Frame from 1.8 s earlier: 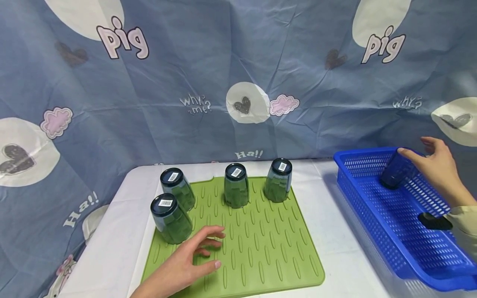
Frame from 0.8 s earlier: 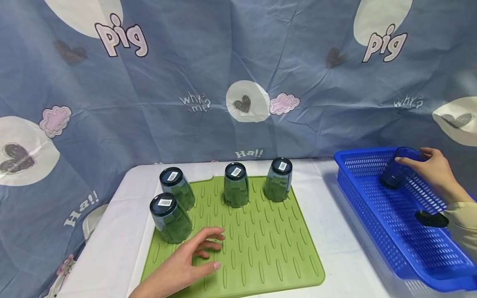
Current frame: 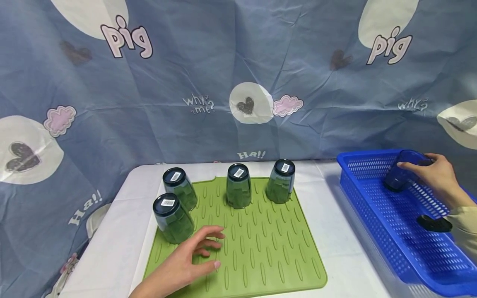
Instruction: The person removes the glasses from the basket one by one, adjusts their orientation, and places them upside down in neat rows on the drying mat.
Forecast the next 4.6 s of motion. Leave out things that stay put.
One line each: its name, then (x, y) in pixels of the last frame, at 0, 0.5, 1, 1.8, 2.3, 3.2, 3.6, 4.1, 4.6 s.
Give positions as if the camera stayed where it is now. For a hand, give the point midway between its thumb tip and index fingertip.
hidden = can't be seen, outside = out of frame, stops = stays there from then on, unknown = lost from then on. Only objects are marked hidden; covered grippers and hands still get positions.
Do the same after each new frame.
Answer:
translucent blue drinking glass: (402, 171) (400, 169) (401, 164) (404, 155) (403, 150) (394, 148) (383, 154) (370, 162) (353, 177)
right hand: (411, 159) (406, 157) (410, 150) (416, 143) (416, 140) (407, 143) (400, 150) (390, 158) (370, 172)

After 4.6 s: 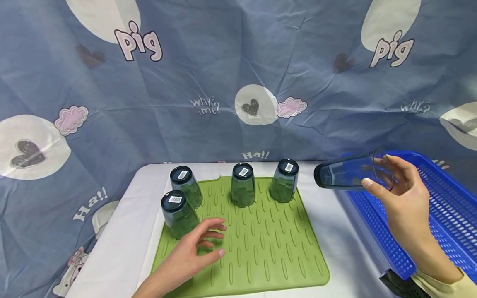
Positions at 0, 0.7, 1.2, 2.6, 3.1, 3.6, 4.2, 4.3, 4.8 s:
translucent blue drinking glass: (353, 174) (326, 183) (314, 188) (284, 210) (269, 225) (262, 233) (259, 233) (259, 233) (255, 230)
left hand: (221, 235) (222, 233) (224, 228) (232, 233) (236, 238) (239, 240) (239, 240) (238, 239) (232, 237)
right hand: (370, 170) (342, 180) (330, 184) (303, 203) (287, 215) (279, 220) stops

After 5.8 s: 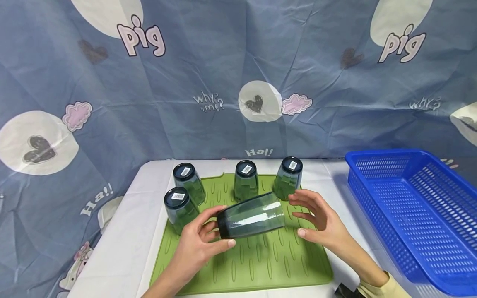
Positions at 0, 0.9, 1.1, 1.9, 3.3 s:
translucent blue drinking glass: (251, 217) (246, 213) (245, 211) (241, 212) (242, 216)
left hand: (225, 224) (227, 217) (227, 213) (226, 206) (238, 205)
right hand: (291, 210) (299, 204) (301, 203) (307, 198) (308, 198)

